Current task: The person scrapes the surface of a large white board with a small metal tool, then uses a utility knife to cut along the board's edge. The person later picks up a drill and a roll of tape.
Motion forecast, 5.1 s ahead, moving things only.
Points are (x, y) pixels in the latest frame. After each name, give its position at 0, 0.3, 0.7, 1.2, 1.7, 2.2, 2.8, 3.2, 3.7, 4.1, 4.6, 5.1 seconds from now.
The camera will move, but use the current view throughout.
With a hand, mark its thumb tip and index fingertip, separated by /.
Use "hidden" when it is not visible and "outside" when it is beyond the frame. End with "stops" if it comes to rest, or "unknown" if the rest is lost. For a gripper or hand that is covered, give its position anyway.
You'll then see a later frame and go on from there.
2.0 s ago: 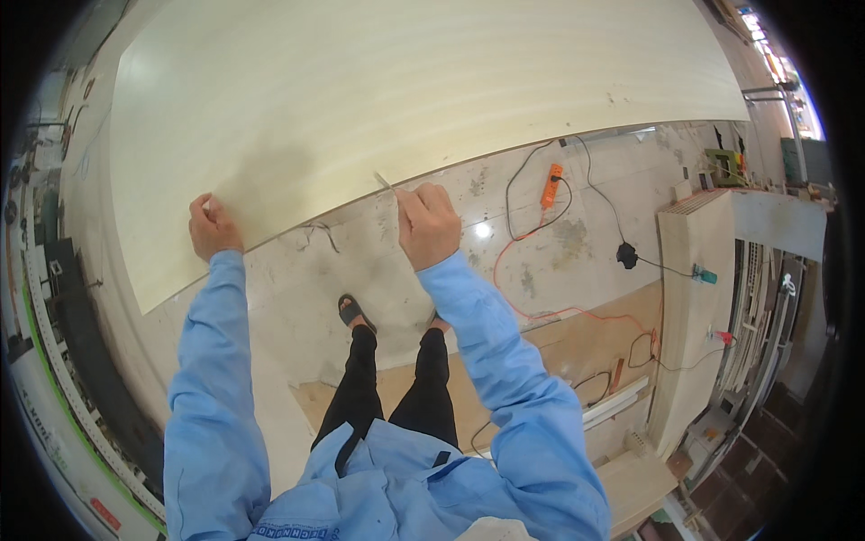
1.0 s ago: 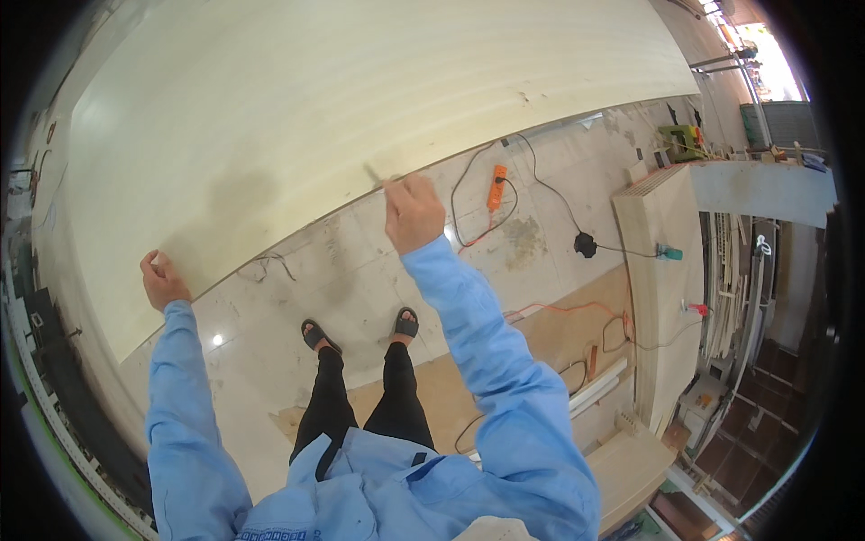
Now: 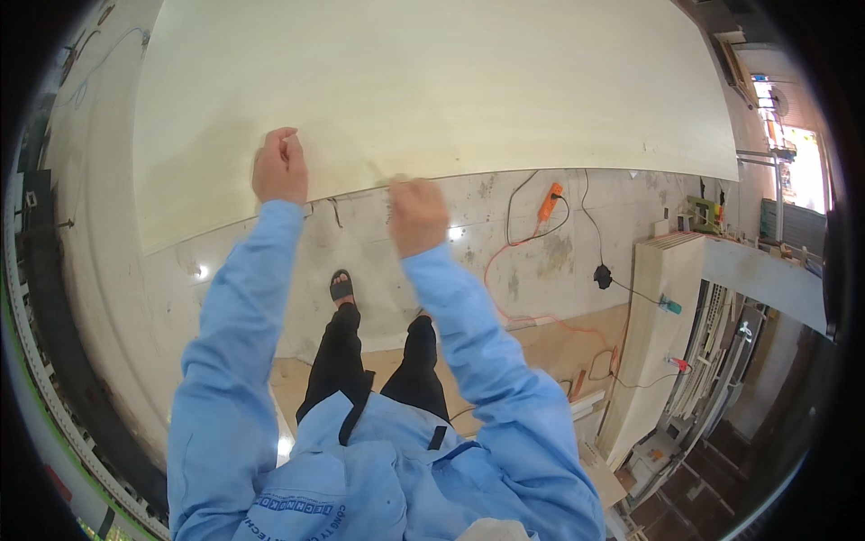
small flat metal blade: (383, 176) (508, 160) (493, 164) (360, 180) (426, 163) (414, 172) (443, 169) (476, 161) (427, 165) (365, 181) (329, 183) (402, 185)
left hand: (283, 141)/(281, 134) (181, 182)/(181, 172) (185, 183)/(181, 172) (199, 180)/(190, 170) (192, 180)/(185, 169) (192, 178)/(186, 168) (192, 178)/(187, 168) (191, 178)/(186, 169) (192, 176)/(188, 168) (137, 240)/(142, 229) (140, 215)/(148, 210) (150, 179)/(165, 192)
right hand: (419, 188)/(416, 179) (508, 180)/(506, 166) (489, 182)/(488, 171) (371, 191)/(365, 183) (430, 185)/(428, 172) (414, 189)/(409, 177) (442, 182)/(440, 168) (475, 180)/(477, 164) (426, 190)/(425, 177) (361, 202)/(354, 188) (326, 200)/(323, 203) (396, 203)/(396, 201)

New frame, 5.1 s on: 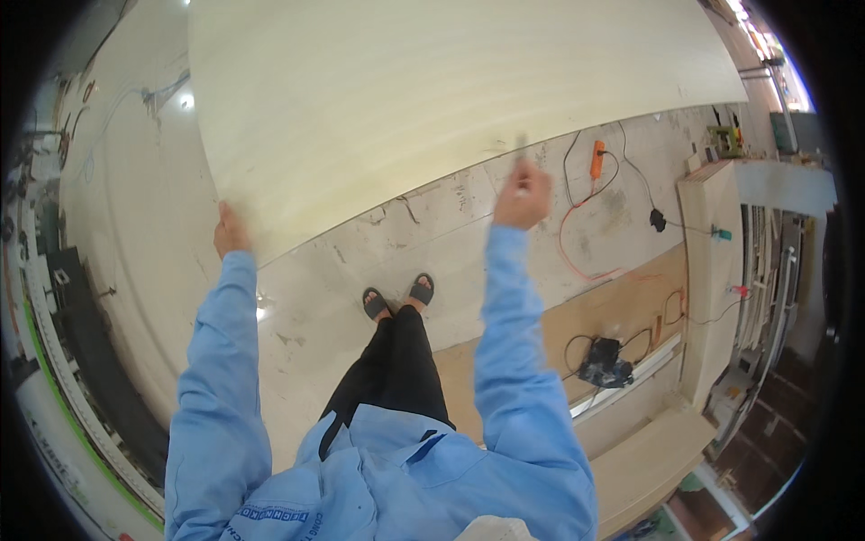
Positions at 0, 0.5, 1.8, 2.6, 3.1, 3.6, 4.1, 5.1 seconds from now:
small flat metal blade: (520, 150) (371, 199) (224, 315) (323, 319) (324, 322) (326, 316) (320, 306) (299, 237)
left hand: (220, 202)/(236, 216) (202, 207)/(219, 218) (235, 291)/(242, 301) (273, 228)/(294, 189) (284, 218)/(308, 180) stops
right hand: (518, 168)/(518, 166) (377, 224)/(378, 214) (234, 329)/(228, 320) (324, 328)/(327, 327) (327, 331)/(329, 331) (327, 325)/(330, 325) (322, 305)/(319, 303) (300, 238)/(297, 237)

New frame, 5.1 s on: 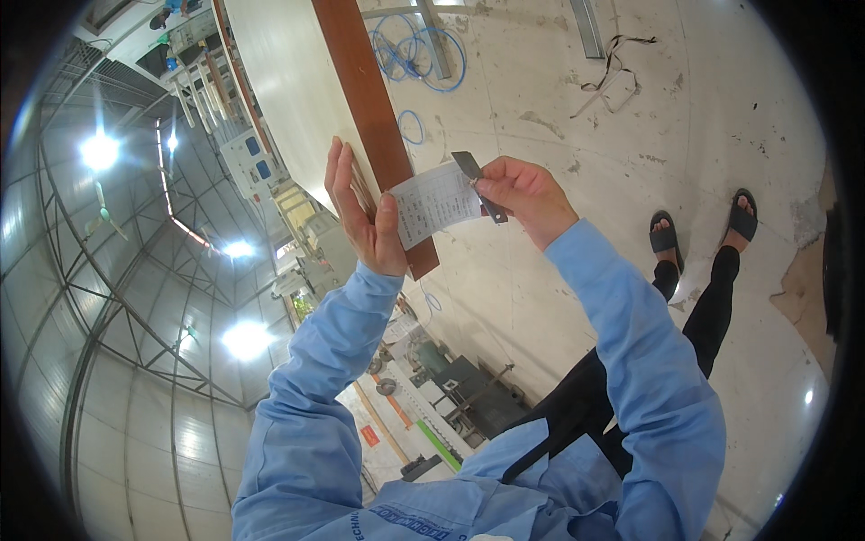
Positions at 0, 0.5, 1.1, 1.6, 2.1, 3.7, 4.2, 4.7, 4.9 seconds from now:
small flat metal blade: (478, 185) (476, 184) (478, 185) (480, 184) (527, 162) (576, 173) (582, 165) stops
right hand: (480, 186)/(477, 188) (479, 184)/(473, 183) (481, 186)/(476, 183) (483, 184)/(477, 182) (529, 160)/(523, 160) (579, 171)/(576, 171) (584, 163)/(581, 165) stops

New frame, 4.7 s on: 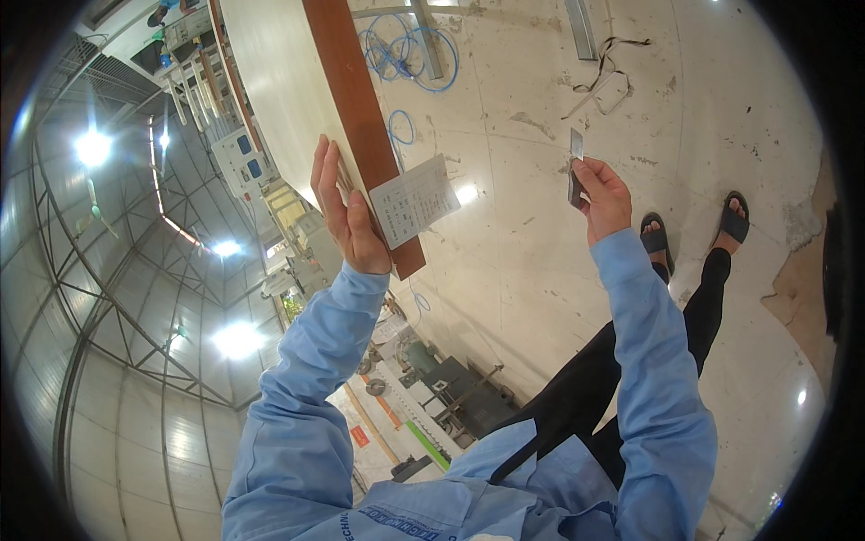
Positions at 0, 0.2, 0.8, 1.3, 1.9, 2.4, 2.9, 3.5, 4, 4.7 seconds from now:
small flat metal blade: (576, 165) (577, 166) (575, 164) (348, 85) (344, 93) (404, 235) (445, 215) (469, 289) (492, 285) (453, 283)
left hand: (354, 196)/(333, 144) (353, 193)/(334, 144) (361, 193)/(343, 145) (359, 184)/(345, 149) (355, 182)/(332, 148) (366, 250)/(347, 236) (591, 357)/(595, 356) (602, 330)/(607, 326) (581, 330)/(585, 326) (575, 324)/(580, 322)
right hand: (578, 164)/(576, 165) (579, 164)/(577, 165) (572, 170)/(573, 162) (373, 85)/(364, 74) (393, 98)/(370, 94) (439, 236)/(409, 224) (464, 219)/(459, 218) (483, 269)/(470, 267) (508, 254)/(495, 254) (470, 290)/(457, 289)

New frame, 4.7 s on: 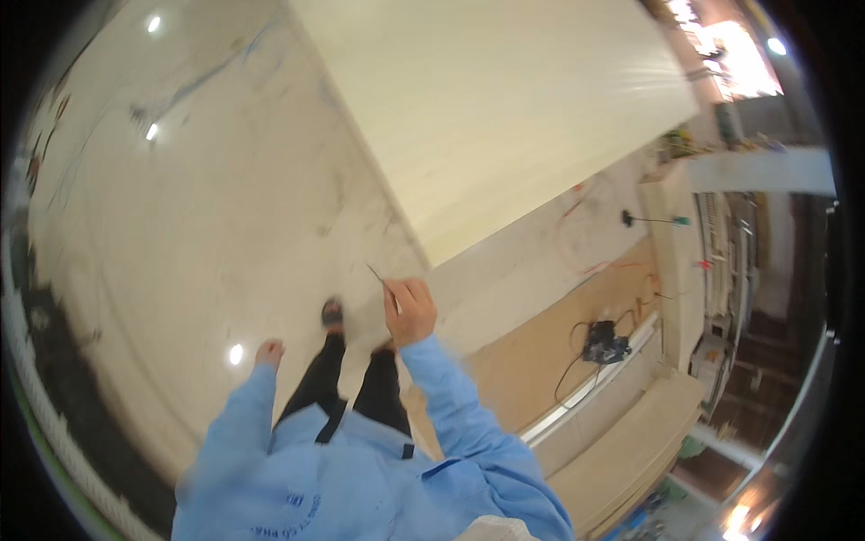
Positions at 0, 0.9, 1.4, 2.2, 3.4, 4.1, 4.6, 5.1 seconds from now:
small flat metal blade: (380, 279) (446, 261) (436, 275) (424, 252) (422, 255) (424, 259) (437, 261) (439, 282)
left hand: (280, 344)/(281, 344) (375, 142)/(388, 124) (392, 123)/(411, 107) (391, 101)/(413, 88) stops
right hand: (393, 292)/(391, 287) (442, 275)/(445, 272) (431, 287)/(435, 285) (423, 258)/(428, 257) (420, 262)/(420, 263) (421, 268)/(423, 268) (423, 259)/(422, 260) (427, 279)/(430, 278)

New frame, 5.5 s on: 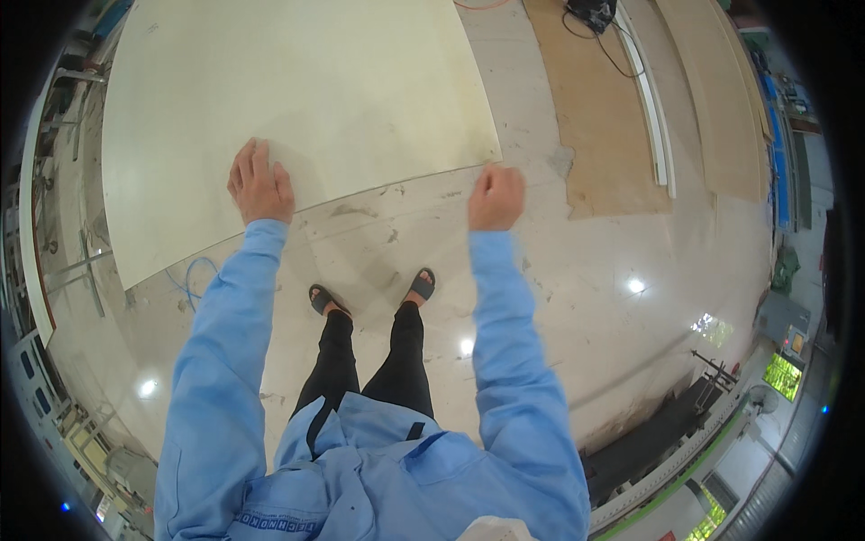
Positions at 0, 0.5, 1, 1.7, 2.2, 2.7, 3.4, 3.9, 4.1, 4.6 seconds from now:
small flat metal blade: (488, 161) (352, 188) (318, 199) (427, 166) (451, 157) (436, 171) (286, 207) (229, 233) (152, 277) (157, 277)
left hand: (277, 167)/(266, 143) (266, 176)/(242, 151) (297, 373)/(294, 364) (296, 353)/(298, 349) (162, 318)/(164, 311) (138, 229)/(122, 234) (142, 228)/(129, 231) (186, 341)/(192, 343) (204, 364)/(207, 365) (199, 349)/(202, 347)
right hand: (476, 183)/(476, 179) (386, 196)/(387, 202) (355, 203)/(349, 205) (415, 186)/(410, 189) (438, 176)/(435, 173) (422, 186)/(419, 189) (291, 229)/(285, 223) (232, 251)/(227, 248) (172, 283)/(170, 281) (169, 283)/(165, 281)

